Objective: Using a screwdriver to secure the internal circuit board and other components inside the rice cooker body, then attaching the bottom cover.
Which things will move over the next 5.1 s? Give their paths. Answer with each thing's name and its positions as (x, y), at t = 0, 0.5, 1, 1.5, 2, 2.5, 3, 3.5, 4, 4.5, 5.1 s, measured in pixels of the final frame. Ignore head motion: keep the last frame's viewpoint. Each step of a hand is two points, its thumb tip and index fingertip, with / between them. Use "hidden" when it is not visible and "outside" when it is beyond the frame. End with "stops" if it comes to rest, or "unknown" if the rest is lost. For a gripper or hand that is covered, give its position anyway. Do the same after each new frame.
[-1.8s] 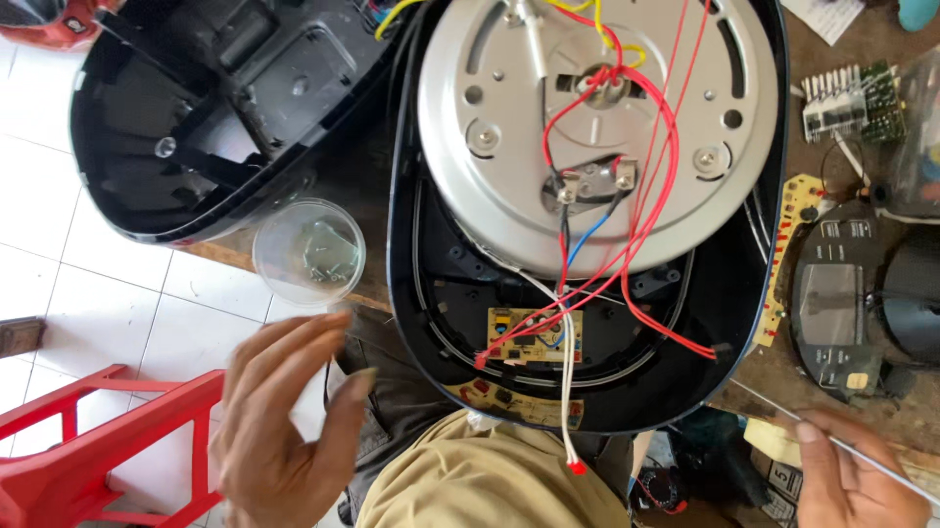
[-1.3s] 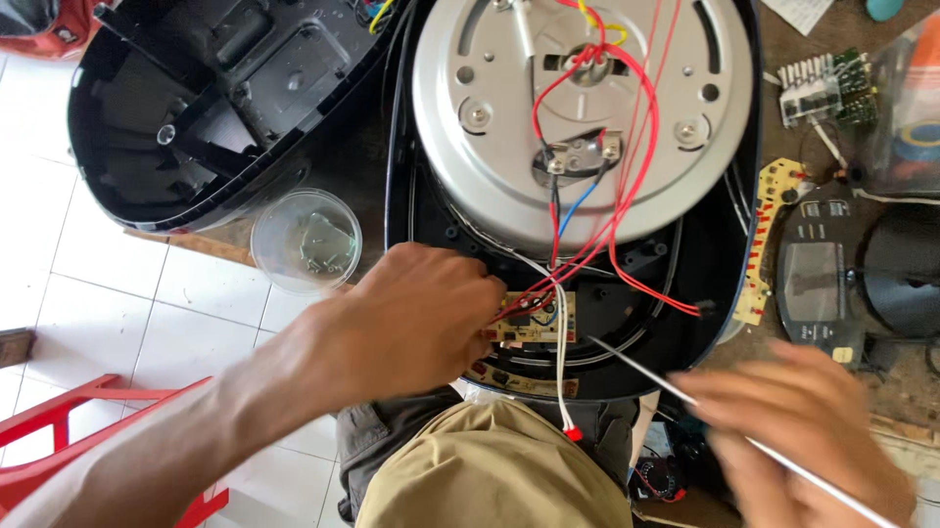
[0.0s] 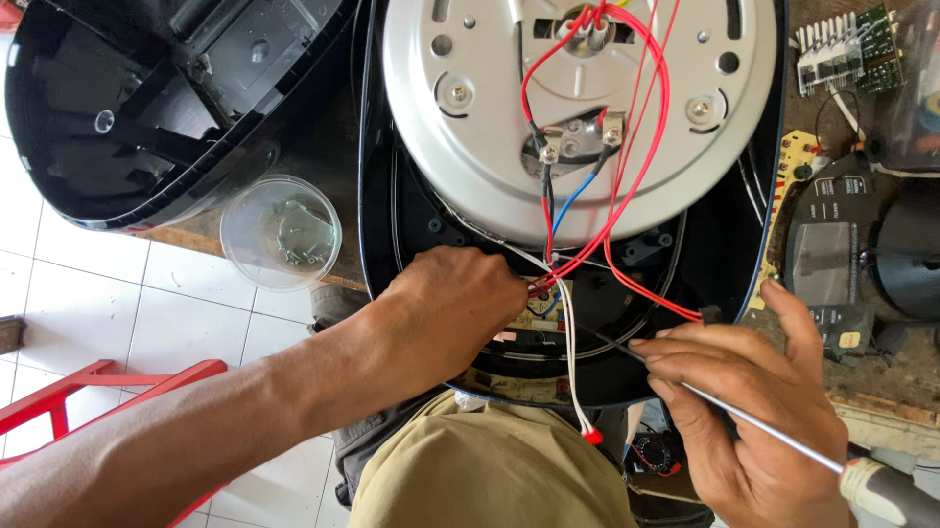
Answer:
long screwdriver with grey-white handle and orange cap: (849, 474) (876, 482) (898, 485) (884, 474) (871, 468) (845, 453) (830, 429) (827, 426) (793, 400) (796, 399) (783, 360)
small rectangular yellow circuit board: (529, 314) (534, 301) (525, 314) (525, 315) (522, 315) (533, 301) (534, 304) (536, 299) stops
left hand: (466, 317)/(487, 321) (466, 309)/(480, 311) (476, 303)/(473, 309) (484, 314)/(473, 304) (486, 320)/(470, 305) (501, 331)/(485, 302) (485, 313)/(490, 300) (493, 305)/(494, 293) (496, 319)/(492, 290) (491, 284)/(495, 288) (489, 283)/(493, 282)
right hand: (660, 370)/(652, 369) (686, 366)/(676, 360) (702, 368)/(689, 363) (692, 362)/(681, 359) (684, 363)/(673, 359) (680, 362)/(663, 355) (669, 361)/(654, 348) (666, 359)/(655, 349) (653, 349)/(646, 341) (649, 351)/(647, 345) (639, 343)/(647, 345)

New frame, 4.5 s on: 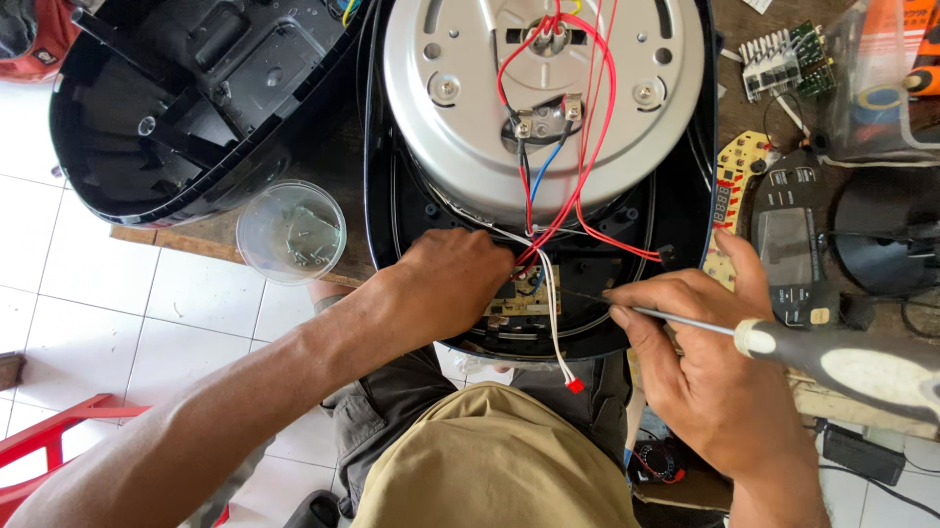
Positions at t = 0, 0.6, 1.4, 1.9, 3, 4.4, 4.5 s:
long screwdriver with grey-white handle and orange cap: (743, 336) (730, 303) (767, 324) (776, 352) (726, 335) (705, 325) (705, 321)
black rice cooker body with silver inner pot: (540, 142) (540, 142) (540, 142) (540, 142) (539, 137) (576, 87) (580, 85)
small rectangular yellow circuit board: (523, 290) (522, 285) (523, 288) (524, 287) (514, 229) stops
left hand: (480, 277)/(484, 282) (478, 277)/(482, 277) (482, 283)/(485, 278) (478, 310)/(474, 277) (420, 278)/(360, 229) (447, 261)/(387, 151) (450, 249)/(391, 134)
right hand: (618, 309)/(616, 305) (609, 302)/(616, 306) (624, 306)/(626, 307) (628, 325)/(627, 322) (680, 247)/(706, 232) (631, 253)/(674, 220) (630, 247)/(675, 214)

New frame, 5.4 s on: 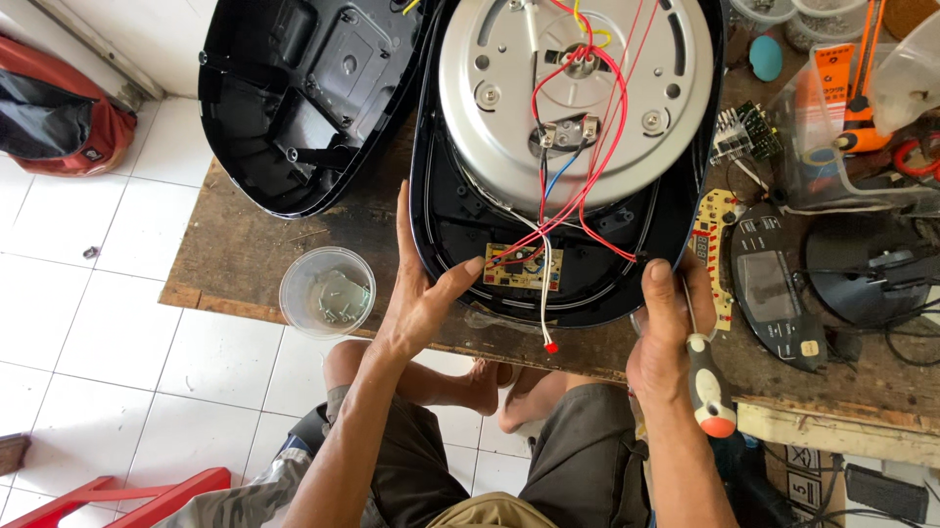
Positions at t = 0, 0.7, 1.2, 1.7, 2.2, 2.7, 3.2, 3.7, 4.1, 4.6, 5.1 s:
long screwdriver with grey-white handle and orange cap: (696, 343) (742, 440) (807, 331) (686, 318) (677, 316) (689, 320) (697, 327) (697, 327) (695, 327) (668, 320) (629, 293)
left hand: (485, 259)/(406, 177) (301, 308)/(279, 279) (335, 306)/(352, 288) (488, 267)/(499, 269) (501, 251)/(518, 252) stops
right hand: (649, 254)/(658, 239) (726, 339)/(730, 306) (686, 294)/(668, 286) (596, 294)/(595, 292) (591, 288)/(591, 287) (600, 290)/(599, 290) (605, 289)/(602, 291) (603, 289)/(600, 291) (603, 288)/(599, 290) (590, 289)/(586, 293) (572, 276)/(575, 281)

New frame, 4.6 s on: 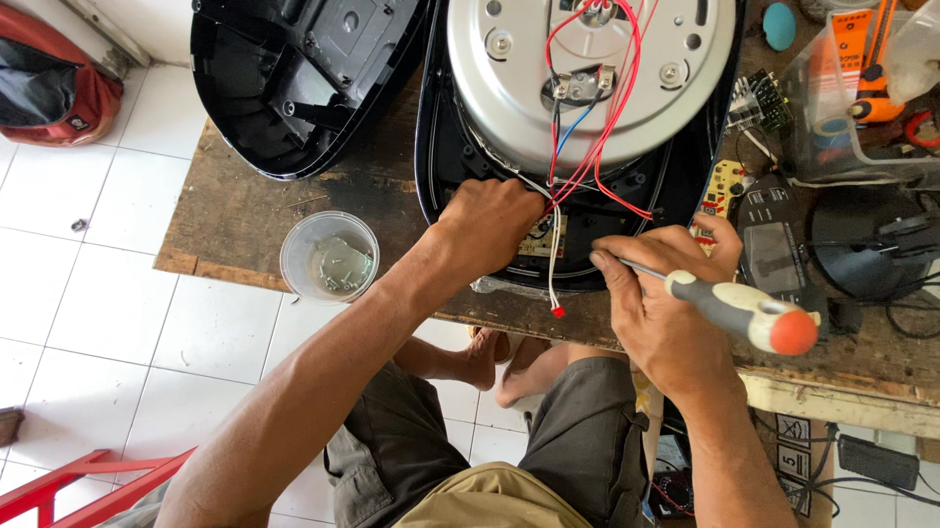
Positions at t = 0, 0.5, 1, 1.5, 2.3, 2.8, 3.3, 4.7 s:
long screwdriver with grey-white handle and orange cap: (679, 283) (639, 256) (752, 299) (772, 368) (454, 326) (479, 255) (493, 261) (501, 274)
small rectangular yellow circuit board: (538, 235) (537, 235) (537, 236) (507, 239) stops
clear plastic cup of screws: (329, 257) (329, 257) (329, 257) (329, 257) (339, 255) (344, 257) (346, 265) (339, 222)
left hand: (504, 225)/(522, 222) (505, 224)/(524, 219) (505, 234)/(519, 221) (291, 229)/(299, 230) (361, 313)/(310, 235) (369, 320)/(317, 237) (367, 327)/(350, 245) (364, 278)/(336, 229)
right hand: (600, 252)/(595, 257) (582, 238)/(584, 244) (630, 250)/(627, 254) (776, 376)/(727, 351) (381, 290)/(366, 279) (408, 250)/(397, 251) (410, 252)/(396, 255) (401, 247)/(386, 240)

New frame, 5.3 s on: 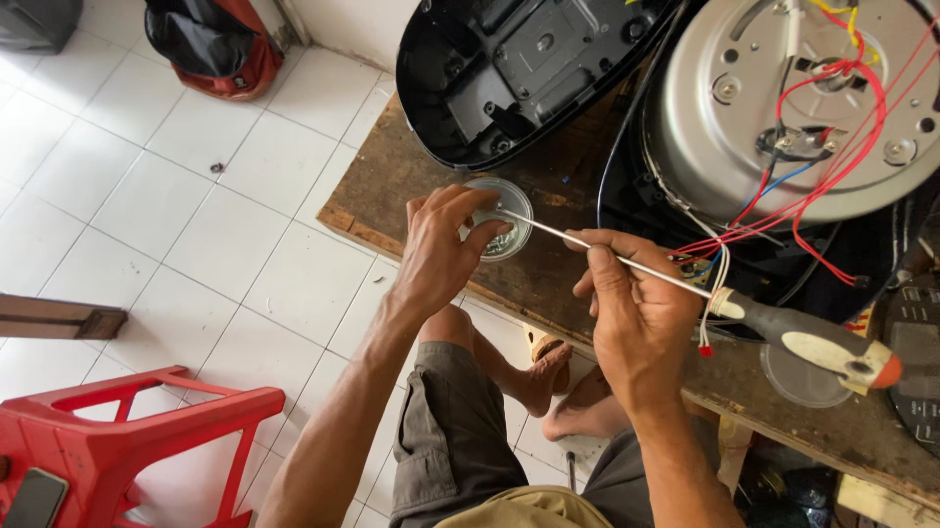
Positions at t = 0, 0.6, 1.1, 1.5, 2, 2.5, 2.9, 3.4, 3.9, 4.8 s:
long screwdriver with grey-white handle and orange cap: (720, 299) (771, 328) (904, 363) (901, 347) (917, 265) outside outside (901, 393) (883, 373) (874, 354)
small silver screw: (498, 210) (523, 230) (578, 248) (583, 255) (597, 267) (618, 264) (777, 290) (730, 281) (727, 283) hidden
left hand: (511, 227)/(501, 202) (524, 230)/(527, 229) (564, 243)/(577, 244) (570, 253)/(581, 252) (593, 266)/(597, 264) (597, 279)/(586, 223) (671, 316)/(679, 262) (665, 326)/(669, 289) stops
right hand: (596, 243)/(573, 233) (628, 264)/(606, 254) (712, 293)/(683, 280) (710, 293)/(687, 283) (727, 266)/(714, 257) (787, 287)/(764, 275) outside (803, 331)/(787, 318) (787, 319)/(775, 309) (776, 311)/(772, 303)

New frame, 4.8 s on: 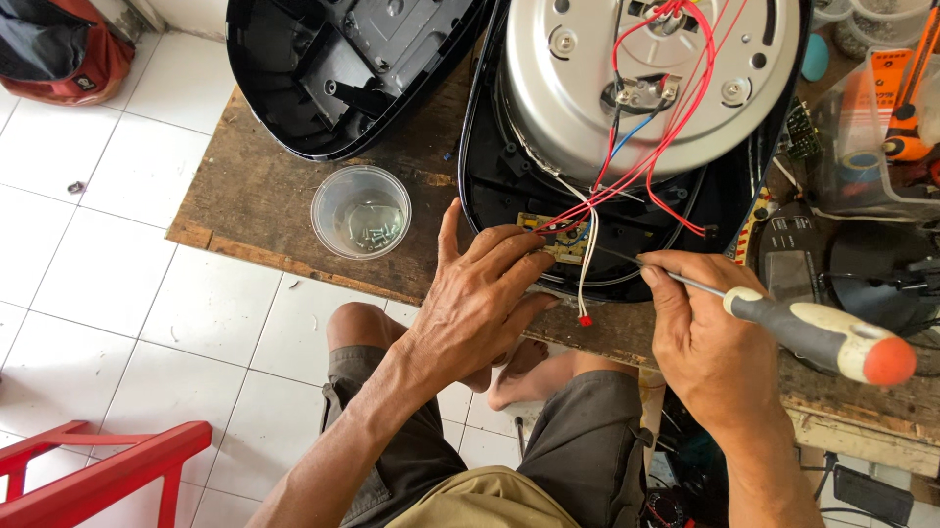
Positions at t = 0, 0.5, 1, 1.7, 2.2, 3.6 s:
long screwdriver with grey-white handle and orange cap: (736, 301) (730, 290) (720, 281) (711, 280) (713, 263) (726, 294)
left hand: (552, 299)/(551, 260) (553, 299)/(552, 260) (556, 300)/(551, 260) (629, 282)/(634, 238) (689, 264)/(700, 258) (528, 230)/(536, 229)
right hand: (650, 270)/(646, 263) (643, 262)/(651, 259) (635, 254)/(648, 261) (633, 239)/(666, 279) (690, 279)/(719, 257) (730, 310)/(726, 268)

